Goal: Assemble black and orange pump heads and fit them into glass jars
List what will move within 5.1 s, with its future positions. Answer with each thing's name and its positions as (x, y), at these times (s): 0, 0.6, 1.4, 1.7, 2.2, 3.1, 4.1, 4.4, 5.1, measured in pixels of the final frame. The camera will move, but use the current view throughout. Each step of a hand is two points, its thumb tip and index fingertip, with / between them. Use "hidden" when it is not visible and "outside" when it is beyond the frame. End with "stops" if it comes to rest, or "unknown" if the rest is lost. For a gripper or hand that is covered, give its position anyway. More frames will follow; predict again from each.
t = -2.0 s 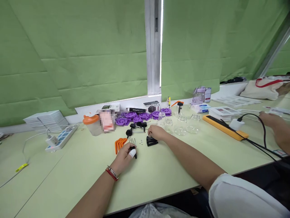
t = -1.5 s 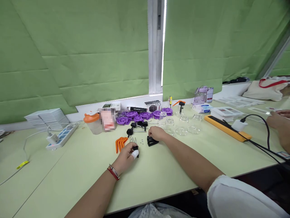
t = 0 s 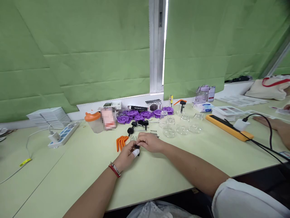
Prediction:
black plastic pump body: (137, 150) (137, 149) (137, 149) (137, 149) (137, 149) (136, 150) (108, 148) stops
black plastic pump body: (154, 143) (154, 143) (154, 143) (154, 143) hidden hidden (152, 143) (148, 144) (138, 149)
left hand: (139, 150)/(140, 147) (139, 150)/(140, 147) (139, 150)/(140, 148) (139, 150)/(140, 148) (139, 150)/(140, 148) (138, 149)/(137, 145) (106, 148)/(109, 143) (119, 141)/(119, 134) (137, 147)/(139, 146)
right hand: (139, 144)/(137, 146) (155, 131)/(152, 130) (158, 131)/(154, 131) (156, 129)/(152, 127) (139, 144)/(130, 141) (139, 144)/(134, 142) (154, 147)/(152, 144) (150, 147)/(150, 146) (152, 132)/(150, 133)

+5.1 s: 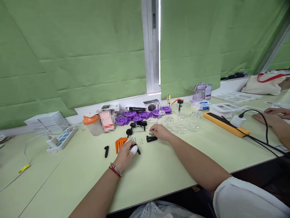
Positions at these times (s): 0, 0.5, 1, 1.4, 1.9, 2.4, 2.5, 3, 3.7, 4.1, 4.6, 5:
black plastic pump body: (106, 151) (106, 151) (106, 151) (106, 151) (106, 151) (106, 151) (106, 151) (106, 151) (106, 151) (106, 151) (107, 156) (107, 159)
black plastic pump body: (137, 150) (136, 149) (136, 148) (137, 147) (137, 147) (137, 147) (137, 147) (137, 147) (136, 149) (137, 149) (142, 153) (143, 157)
left hand: (136, 148)/(137, 147) (138, 151)/(138, 147) (141, 151)/(139, 147) (141, 151)/(140, 148) (140, 150)/(140, 147) (141, 151)/(140, 148) (141, 151)/(140, 148) (141, 151)/(140, 148) (140, 151)/(140, 149) (140, 151)/(139, 147) (117, 142)/(119, 138) (110, 153)/(110, 153)
right hand: (151, 133)/(149, 134) (153, 137)/(151, 139) (150, 137)/(149, 138) (146, 136)/(145, 137) (140, 140)/(137, 142) (153, 133)/(152, 136) (154, 134)/(152, 135) (147, 131)/(143, 127) (140, 147)/(136, 149) (138, 148)/(136, 148) (140, 148)/(141, 146) (142, 152)/(142, 150)

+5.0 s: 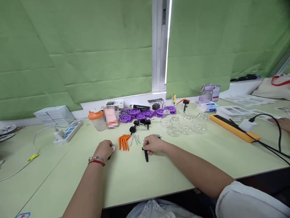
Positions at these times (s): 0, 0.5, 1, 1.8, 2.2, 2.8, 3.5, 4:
black plastic pump body: (110, 154) (133, 163) (141, 158) stops
black plastic pump body: hidden hidden hidden (153, 142) (147, 136) (139, 137) (139, 139) (140, 139)
left hand: (113, 148)/(113, 148) (135, 156)/(131, 158) (139, 149)/(139, 153) (135, 144)/(136, 145) (145, 141)/(146, 132) (141, 136)/(139, 133) (142, 142)/(141, 140) (144, 143)/(144, 141)
right hand: (144, 150)/(144, 148) (144, 152)/(144, 151) (146, 144)/(146, 145) (156, 145)/(154, 143) (148, 138)/(148, 137) (153, 133)/(151, 134) stops

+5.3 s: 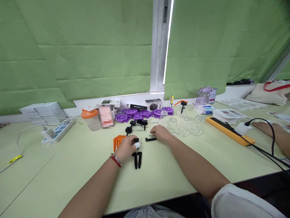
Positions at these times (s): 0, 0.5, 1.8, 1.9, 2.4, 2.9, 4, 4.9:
black plastic pump body: (136, 140) (136, 140) (136, 141) (137, 141) (137, 142) (137, 143) (150, 153) (145, 159)
right hand: (153, 134)/(153, 137) (154, 136)/(152, 137) (143, 137)/(138, 133) (142, 137)/(137, 132) (138, 136)/(137, 135) (138, 139)/(138, 139) (147, 149)/(147, 148) (155, 142)/(154, 139)

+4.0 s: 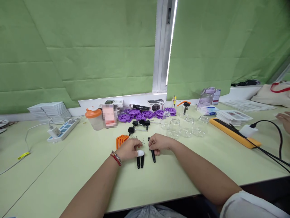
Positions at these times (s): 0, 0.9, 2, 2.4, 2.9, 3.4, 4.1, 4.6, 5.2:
black plastic pump body: (153, 153) (148, 159) stops
black plastic pump body: hidden (152, 139) (146, 143) (148, 149) stops
left hand: (143, 152)/(142, 149) (141, 146)/(142, 147) (146, 144)/(146, 143) (151, 149)/(150, 150) stops
right hand: (149, 149)/(149, 148) (157, 142)/(156, 140) (154, 136)/(152, 136) (153, 141)/(151, 140) (151, 139)/(150, 140) (149, 145)/(148, 144) (156, 140)/(153, 138) (151, 137)/(149, 136) (152, 144)/(151, 141)

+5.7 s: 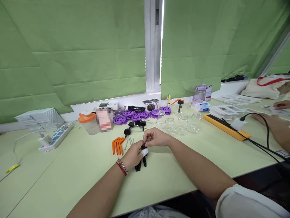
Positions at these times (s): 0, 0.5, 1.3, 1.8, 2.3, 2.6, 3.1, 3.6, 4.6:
black plastic pump body: (144, 148) (144, 148) (144, 148) (144, 148) (140, 144) (143, 147) (147, 156) hidden hidden
left hand: (148, 150)/(146, 150) (147, 149)/(146, 150) (148, 149)/(147, 150) (148, 149)/(146, 149) (144, 143)/(145, 141) (145, 144)/(145, 143) (139, 172)/(143, 151) (143, 181)/(146, 155) (123, 150)/(125, 139)
right hand: (145, 147)/(145, 143) (146, 142)/(143, 140) (145, 141)/(145, 138) (144, 144)/(145, 143) (145, 153)/(138, 141) (145, 157)/(139, 142) (147, 169)/(146, 150) (149, 186)/(136, 155) (143, 184)/(131, 166)

